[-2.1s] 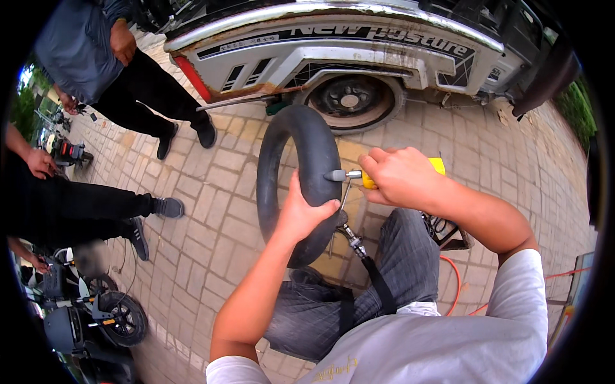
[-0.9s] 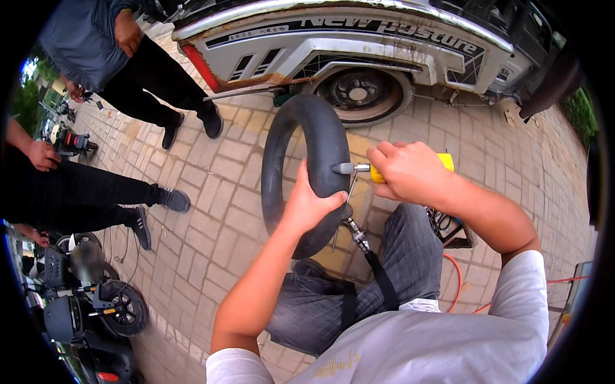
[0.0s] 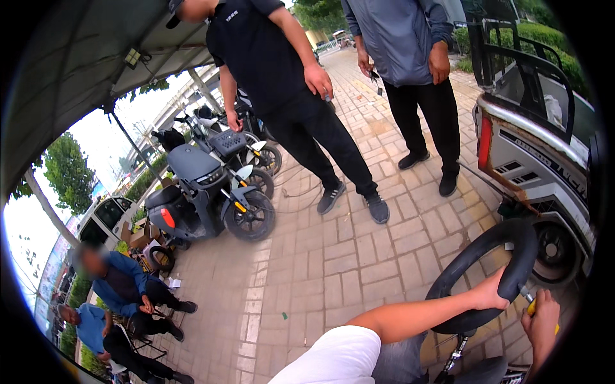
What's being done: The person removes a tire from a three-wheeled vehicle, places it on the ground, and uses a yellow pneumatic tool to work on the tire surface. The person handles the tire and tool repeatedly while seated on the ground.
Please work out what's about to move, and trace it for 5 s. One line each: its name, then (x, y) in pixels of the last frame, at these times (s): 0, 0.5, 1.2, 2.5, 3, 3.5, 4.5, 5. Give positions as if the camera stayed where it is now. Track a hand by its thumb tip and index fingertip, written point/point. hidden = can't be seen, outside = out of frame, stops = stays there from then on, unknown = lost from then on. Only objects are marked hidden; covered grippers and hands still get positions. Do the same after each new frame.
black rubber inner tube: (519, 266) (520, 266) (508, 274) (520, 263) (522, 257) (523, 257) (514, 272) (508, 275)

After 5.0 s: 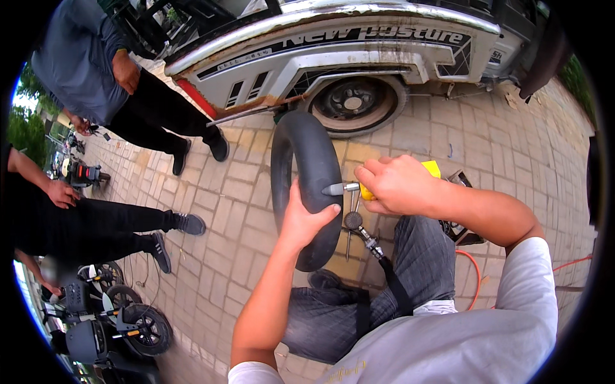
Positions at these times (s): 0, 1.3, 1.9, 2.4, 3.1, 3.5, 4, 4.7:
black rubber inner tube: (315, 177) (315, 145) (315, 145) (318, 150) (324, 152) (321, 152) (318, 153) (321, 167)
yellow rotary grinding tool: (379, 184) (375, 161) (373, 163) (375, 166) (377, 165) (373, 168) (375, 158) (382, 165)
left hand: (335, 207)/(307, 173) (346, 194)/(314, 160) (347, 194)/(317, 163) (348, 199)/(316, 163) (349, 202)/(322, 166) (343, 197)/(316, 161) (340, 193)/(316, 162) (335, 190)/(326, 169)
right hand: (371, 196)/(373, 176) (382, 171)/(367, 153) (379, 171)/(363, 152) (378, 177)/(366, 157) (379, 182)/(371, 163) (374, 179)/(372, 159) (373, 179)/(380, 154) (383, 179)/(385, 158)

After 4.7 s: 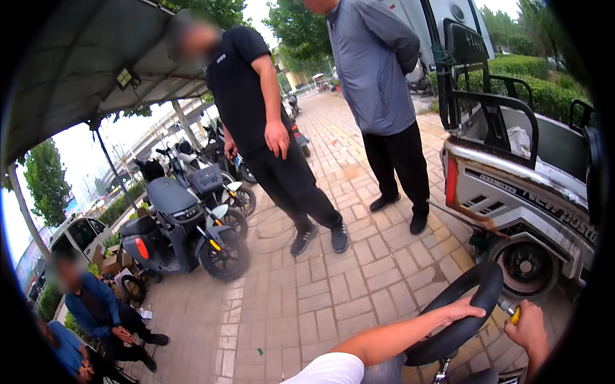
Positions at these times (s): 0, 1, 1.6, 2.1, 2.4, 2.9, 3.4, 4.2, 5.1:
right hand: (510, 326)/(521, 313) (507, 316)/(515, 306) (506, 317)/(513, 306) (506, 316)/(513, 306) (509, 311)/(512, 306) (507, 316)/(511, 306) (509, 321)/(515, 308) (512, 310)/(517, 303) (509, 314)/(515, 302)

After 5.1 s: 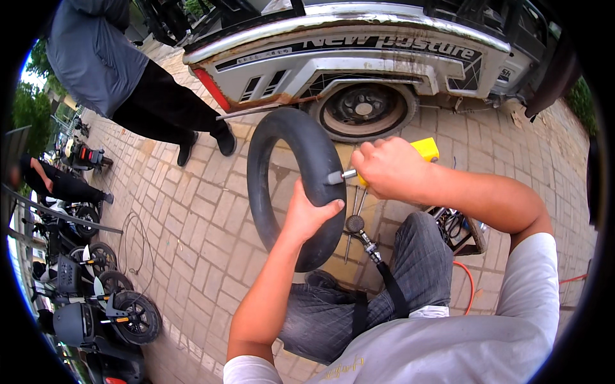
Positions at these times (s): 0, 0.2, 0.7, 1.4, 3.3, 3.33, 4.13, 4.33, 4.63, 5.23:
black rubber inner tube: (317, 168) (316, 167) (317, 167) (322, 162) (308, 167) (308, 167) (321, 175) (320, 176) (316, 180) (314, 193)
yellow rotary grinding tool: (381, 166) (381, 165) (383, 163) (386, 164) (405, 215) (407, 214) (420, 214) stops
left hand: (343, 203)/(319, 175) (341, 203)/(317, 176) (342, 203)/(318, 175) (343, 204)/(316, 178) (326, 185)/(308, 163) (327, 184)/(308, 162) (297, 164)/(303, 165) (294, 162)/(303, 165) (289, 163)/(309, 169) (288, 163)/(311, 170)
right hand: (376, 177)/(373, 162) (378, 177)/(375, 161) (378, 171)/(375, 160) (383, 182)/(376, 163) (410, 186)/(394, 198) (411, 186)/(396, 197) (422, 194)/(410, 202) stops

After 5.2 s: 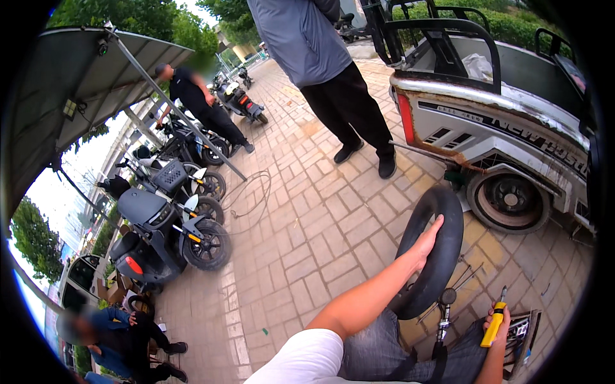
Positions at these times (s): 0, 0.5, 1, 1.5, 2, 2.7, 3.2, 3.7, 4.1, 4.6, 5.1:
black rubber inner tube: (444, 250) (448, 246) (444, 243) (446, 247) (452, 245) (449, 243) (446, 245) (447, 250) (452, 250) (460, 254) (461, 255)
yellow rotary grinding tool: (495, 322) (495, 320) (493, 318) (497, 322) (498, 323) (500, 298) (498, 289) (500, 280) (505, 272) (513, 268) (511, 268)
left hand: (441, 215)/(451, 230) (446, 217)/(453, 230) (440, 214)/(448, 227) (444, 219)/(454, 230) (452, 219)/(457, 228) (449, 217)/(455, 224) (447, 217)/(453, 224) (451, 227)/(450, 231) (453, 225)/(460, 234) (465, 236)/(467, 235) (465, 235)/(467, 239)
right hand: (508, 304)/(497, 304) (508, 303)/(496, 302) (506, 302)/(494, 302) (509, 304)/(497, 304) (511, 305)/(498, 305) (509, 285)/(501, 277) (502, 279)/(500, 260) (494, 289)/(499, 260) (495, 283)/(505, 259) (503, 278)/(512, 262) (501, 277)/(509, 261)

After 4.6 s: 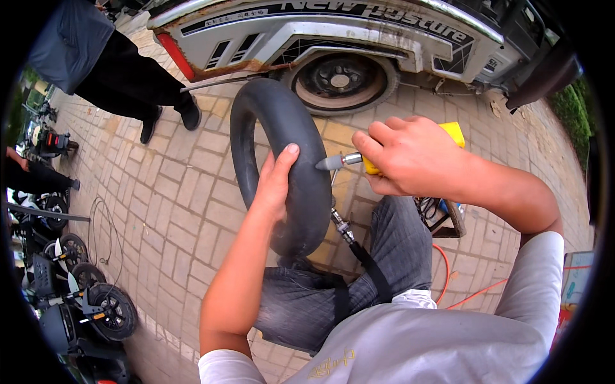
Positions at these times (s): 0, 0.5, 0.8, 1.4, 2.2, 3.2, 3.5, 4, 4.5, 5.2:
yellow rotary grinding tool: (386, 153) (382, 153) (384, 153) (386, 156) (384, 163) (378, 170) (379, 170) (378, 169) stops
right hand: (380, 169)/(380, 146) (375, 169)/(375, 147) (377, 169)/(378, 146) (377, 172)/(379, 149) (377, 179)/(377, 154) (371, 181)/(373, 163) (371, 178)/(372, 160) (371, 180)/(370, 162) (370, 179)/(368, 162) (366, 175)/(366, 162)

